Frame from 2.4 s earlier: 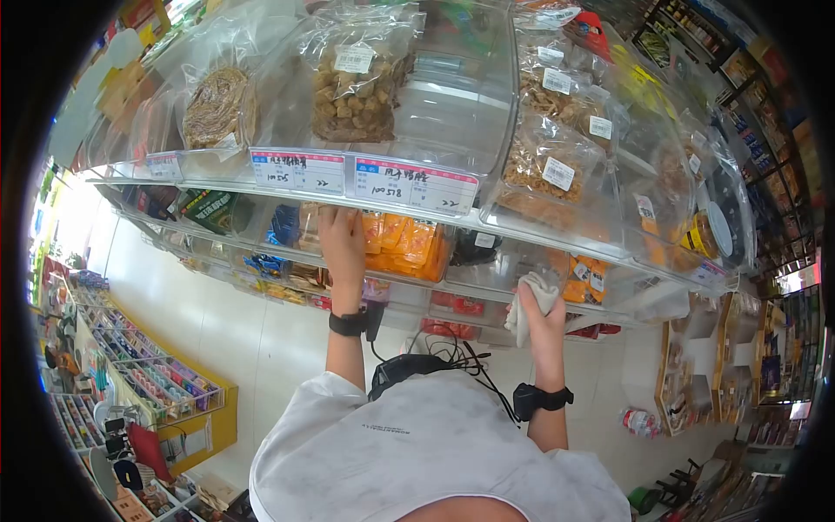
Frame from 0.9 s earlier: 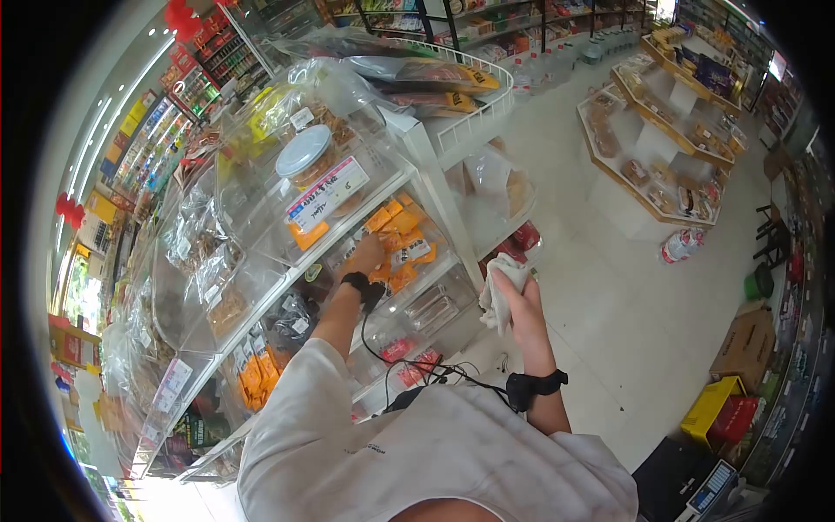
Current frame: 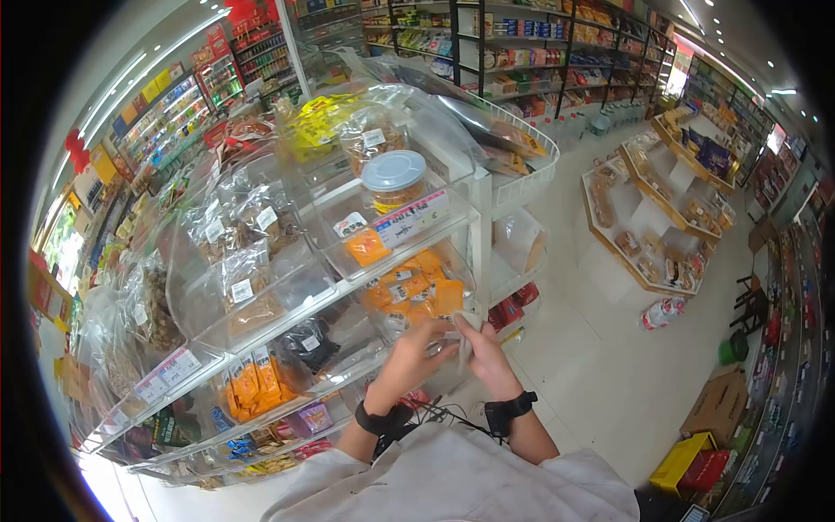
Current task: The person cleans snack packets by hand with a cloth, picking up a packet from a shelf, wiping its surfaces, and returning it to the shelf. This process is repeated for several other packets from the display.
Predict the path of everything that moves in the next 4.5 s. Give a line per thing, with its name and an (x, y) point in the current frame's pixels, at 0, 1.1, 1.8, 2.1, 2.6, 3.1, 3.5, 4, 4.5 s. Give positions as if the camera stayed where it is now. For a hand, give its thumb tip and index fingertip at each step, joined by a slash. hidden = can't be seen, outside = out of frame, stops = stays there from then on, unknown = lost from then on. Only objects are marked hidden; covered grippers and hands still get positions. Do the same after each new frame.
white cleaning cloth: (470, 326) (412, 322) (457, 295) (439, 315) (457, 299) (457, 311) (426, 330) (392, 332) (354, 339)
orange and white snack packet: (447, 300) (401, 343) (421, 319) (407, 324) (428, 321) (433, 314) (399, 311) (366, 331) (351, 377)
left hand: (445, 344)/(444, 330) (395, 343)/(397, 346) (412, 333)/(409, 315) (402, 321)/(391, 297) (424, 320)/(422, 310) (424, 305)/(421, 298) (387, 304)/(402, 312) (362, 330)/(366, 328) (344, 368)/(343, 367)
right hand: (462, 316)/(454, 309) (403, 307)/(402, 314) (454, 290)/(453, 280) (425, 315)/(425, 309) (454, 290)/(448, 284) (441, 311)/(439, 304) (426, 333)/(421, 311) (375, 330)/(376, 331) (338, 344)/(343, 335)

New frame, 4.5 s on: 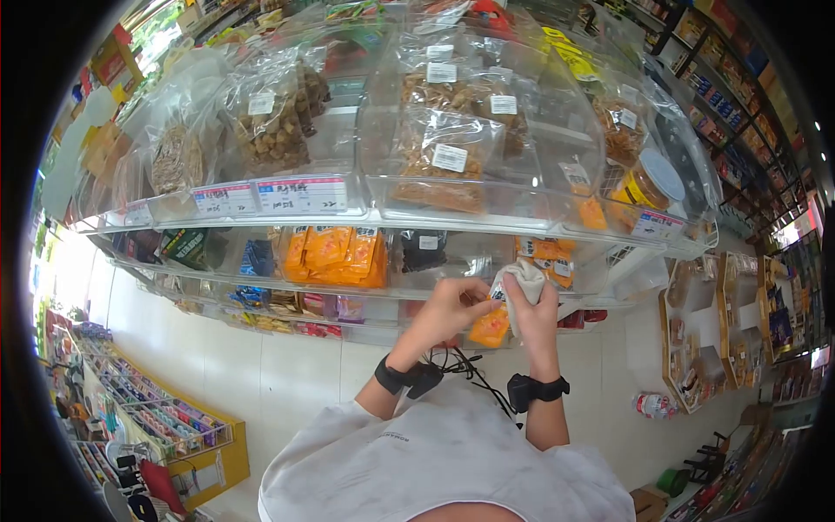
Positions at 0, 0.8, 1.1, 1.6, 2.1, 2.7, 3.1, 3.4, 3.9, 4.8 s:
white cleaning cloth: (524, 282) (516, 292) (558, 302) (634, 341) (653, 354) (592, 303) (536, 325) (546, 309) (562, 286) (534, 312)
orange and white snack packet: (494, 315) (374, 259) hidden hidden hidden hidden hidden hidden hidden hidden
orange and white snack packet: hidden hidden hidden hidden hidden (577, 286) (509, 324) (506, 286) (518, 304) (522, 280)
left hand: (495, 303)/(488, 299) (384, 233)/(378, 223) (485, 255)/(495, 244) (562, 254)/(568, 244) (554, 249)/(545, 240) (579, 292)/(578, 269) (511, 305)/(512, 302) (479, 280)/(478, 275) (510, 312)/(504, 305) (523, 280)/(517, 289)
right hand: (508, 277)/(511, 270) (507, 278)/(507, 276) (556, 290)/(551, 288) (639, 330)/(628, 328) (660, 346)/(652, 341) (590, 298)/(583, 287) (530, 330)/(529, 311) (550, 300)/(540, 292) (548, 285)/(548, 273) (524, 310)/(520, 299)

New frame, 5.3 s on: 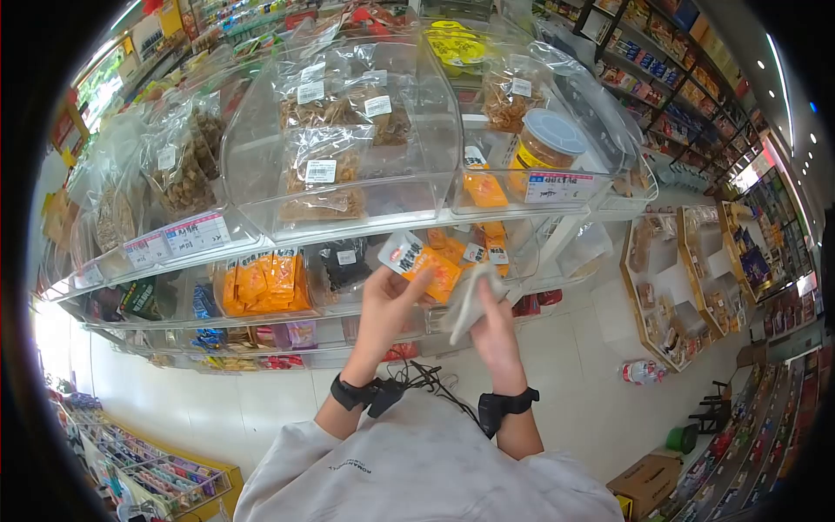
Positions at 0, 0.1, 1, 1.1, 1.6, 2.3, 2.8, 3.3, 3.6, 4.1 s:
white cleaning cloth: (471, 296) (466, 303) (541, 302) (549, 303) (555, 288) (536, 283) (545, 287) (431, 286) (445, 258) (405, 283)
orange and white snack packet: (420, 266) (442, 265) (520, 279) (528, 279) (527, 286) (534, 267) (523, 274) (427, 270) (372, 267) (366, 280)
left hand: (430, 275)/(428, 264) (447, 284)/(442, 276) (522, 283)/(513, 288) (529, 284)/(521, 285) (523, 286)/(513, 268) (524, 300)/(534, 254) (508, 278)/(502, 264) (408, 258)/(431, 268) (349, 255)/(374, 263) (373, 285)/(375, 279)
right hand: (478, 283)/(467, 276) (459, 292)/(454, 282) (527, 299)/(524, 292) (535, 299)/(532, 293) (569, 278)/(547, 261) (555, 282)/(533, 274) (534, 277)/(531, 267) (424, 289)/(425, 256) (443, 261)/(435, 247) (386, 275)/(389, 269)

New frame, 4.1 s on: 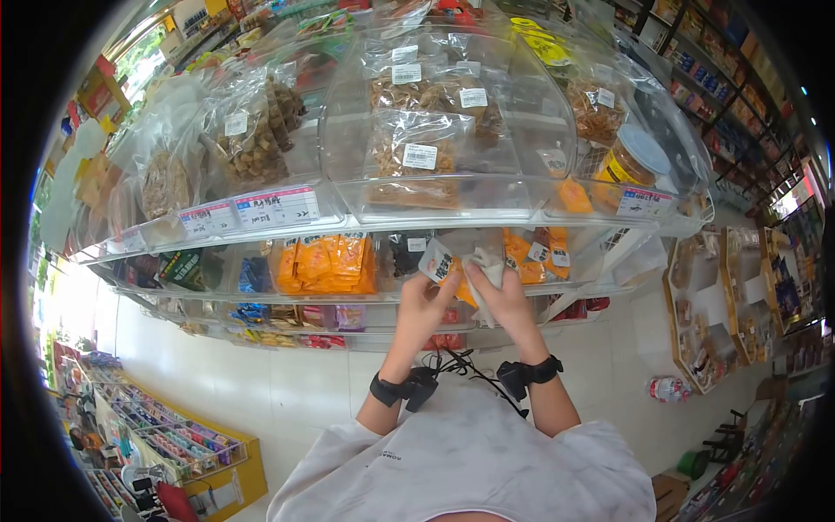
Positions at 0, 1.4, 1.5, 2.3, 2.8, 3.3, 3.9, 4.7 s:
white cleaning cloth: (487, 278) (488, 293) (513, 295) (659, 327) (618, 299) (546, 282) (551, 294) (616, 300)
orange and white snack packet: hidden hidden hidden hidden (566, 252) (530, 291) (533, 268) (613, 275)
left hand: (456, 278)/(457, 271) (351, 236)/(348, 226) (404, 240)/(407, 232) (535, 271)/(526, 258) (572, 251)/(571, 246) (535, 269)/(535, 263) (521, 246)/(522, 245) (603, 298)/(595, 295)
right hand: (471, 269)/(470, 262) (480, 275)/(481, 271) (506, 279)/(505, 273) (666, 318)/(656, 308) (635, 286)/(624, 274) (543, 280)/(535, 272) (544, 292)/(542, 276) (626, 279)/(615, 270)

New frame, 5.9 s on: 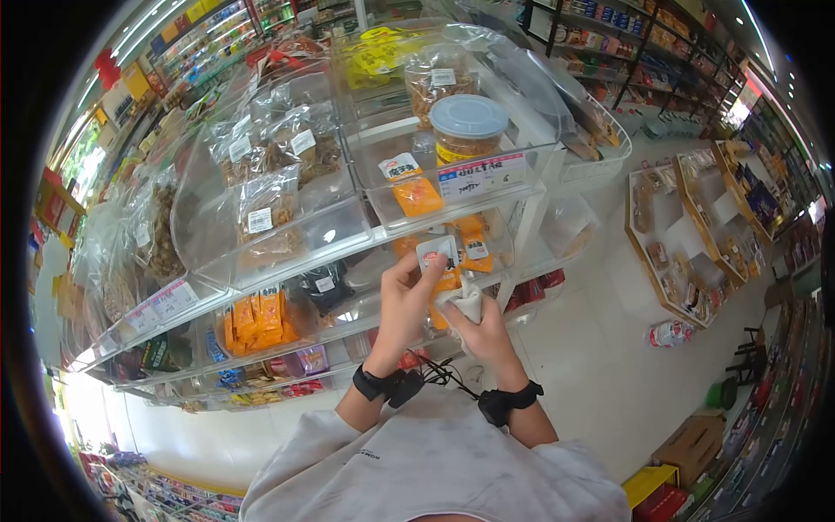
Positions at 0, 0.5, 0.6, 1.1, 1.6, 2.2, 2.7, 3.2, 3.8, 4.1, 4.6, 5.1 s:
white cleaning cloth: (463, 304) (511, 302) (547, 293) (533, 278) (479, 268) (402, 302) (362, 327) (324, 327) (311, 328) (317, 341) (353, 322) (400, 315)
orange and white snack packet: (441, 275) (479, 273) (482, 272) (517, 254) (464, 304) (369, 301) (330, 317) (302, 319) (287, 313) (287, 316) hidden hidden
left hand: (443, 260)/(447, 257) (472, 255)/(477, 251) (474, 251)/(477, 248) (510, 269)/(497, 247) (456, 279)/(461, 291) (347, 290)/(360, 291) (307, 306)/(321, 301) (288, 309)/(298, 306) (278, 312)/(298, 311) (281, 327)/(297, 325) (228, 311)/(224, 312) (251, 300)/(256, 300)
right hand: (444, 308)/(444, 290) (503, 301)/(496, 293) (545, 283)/(532, 274) (523, 278)/(537, 262) (479, 268)/(472, 260) (383, 305)/(382, 297) (347, 321)/(346, 314) (312, 335)/(318, 318) (300, 324)/(306, 318) (298, 340)/(306, 333) (336, 315)/(349, 302) (387, 301)/(393, 295)

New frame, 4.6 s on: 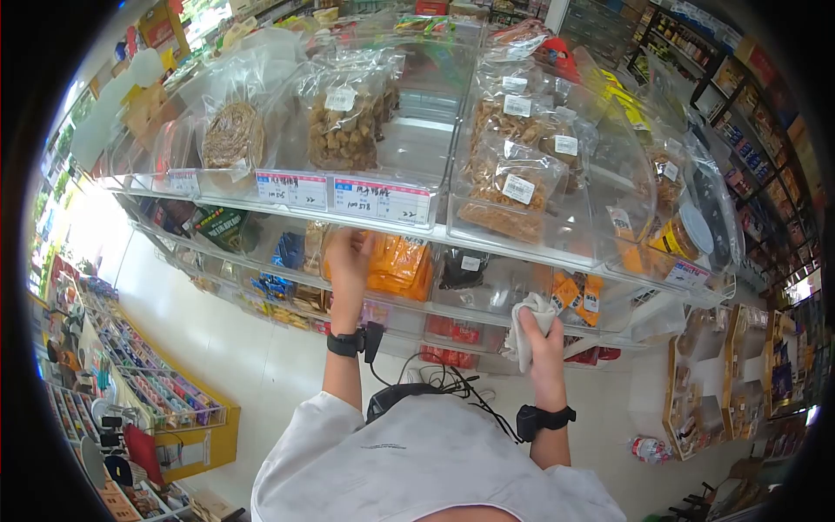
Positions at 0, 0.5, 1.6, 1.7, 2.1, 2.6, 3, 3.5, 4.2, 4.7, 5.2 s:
white cleaning cloth: (530, 324) (579, 339) (668, 381) (663, 373) (616, 335) (601, 323) (604, 321) (631, 332) (635, 336) (640, 347) (616, 347)
orange and white snack packet: hidden hidden hidden hidden (610, 320) (566, 312) (578, 335) (604, 324) (620, 345) (613, 351) (609, 339)
left hand: (371, 236)/(362, 234) (415, 242)/(415, 245) (569, 291)/(566, 281) (583, 300)/(584, 288) (614, 313)/(615, 287) (566, 315)/(562, 301) (586, 330)/(580, 324) (605, 328)/(606, 306) (619, 348)/(628, 337) (615, 341)/(614, 336) (608, 332)/(603, 328)
right hand: (524, 311)/(528, 303) (583, 324)/(576, 319) (676, 372)/(667, 366) (672, 363)/(663, 357) (608, 340)/(608, 322) (609, 317)/(594, 306) (602, 319)/(600, 305) (630, 326)/(630, 312) (638, 334)/(639, 314) (635, 343)/(633, 327) (623, 343)/(616, 333)

